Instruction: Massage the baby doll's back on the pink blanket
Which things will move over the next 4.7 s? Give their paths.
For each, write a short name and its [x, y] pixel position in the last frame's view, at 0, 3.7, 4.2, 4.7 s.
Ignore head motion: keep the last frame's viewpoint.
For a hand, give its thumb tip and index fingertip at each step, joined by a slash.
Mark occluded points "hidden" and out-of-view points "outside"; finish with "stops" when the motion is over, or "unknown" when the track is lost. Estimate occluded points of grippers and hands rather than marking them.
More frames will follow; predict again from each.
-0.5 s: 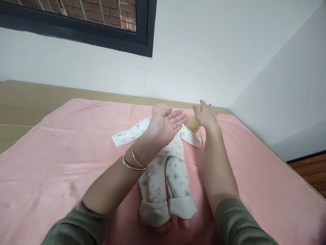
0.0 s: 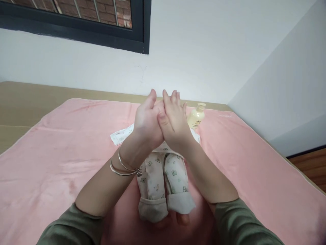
right hand: [155, 111]/[160, 89] [151, 164]/[149, 98] [169, 111]/[170, 92] [159, 122]/[156, 114]

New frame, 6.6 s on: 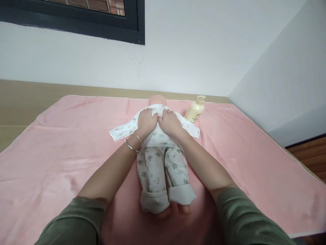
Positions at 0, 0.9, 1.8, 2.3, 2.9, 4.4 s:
left hand: [155, 112]/[155, 112] [159, 115]/[156, 118] [160, 120]/[159, 119] [157, 112]/[154, 115] [159, 113]/[155, 114] [159, 116]/[158, 115]
right hand: [159, 116]/[161, 110] [162, 113]/[162, 116] [163, 112]/[162, 112] [162, 116]/[161, 120] [162, 112]/[162, 113] [161, 111]/[162, 111]

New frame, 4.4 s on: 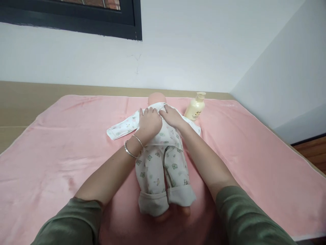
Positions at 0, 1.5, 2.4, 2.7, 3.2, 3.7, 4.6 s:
left hand: [157, 114]/[157, 113] [155, 114]/[152, 113] [156, 117]/[153, 114] [151, 110]/[152, 110] [153, 110]/[151, 107] [153, 110]/[151, 108] [156, 115]/[156, 114]
right hand: [160, 109]/[161, 110] [159, 112]/[156, 109] [161, 109]/[161, 105] [157, 117]/[156, 110] [157, 110]/[160, 103] stops

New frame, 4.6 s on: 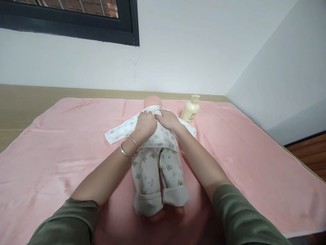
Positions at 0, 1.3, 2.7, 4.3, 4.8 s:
right hand: [156, 113]/[156, 113] [156, 112]/[156, 109] [154, 116]/[154, 115] [158, 111]/[155, 104] [161, 107]/[160, 98]

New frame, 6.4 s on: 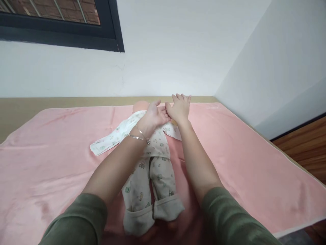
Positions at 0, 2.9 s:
right hand: [168, 102]/[172, 95] [118, 132]/[106, 90]

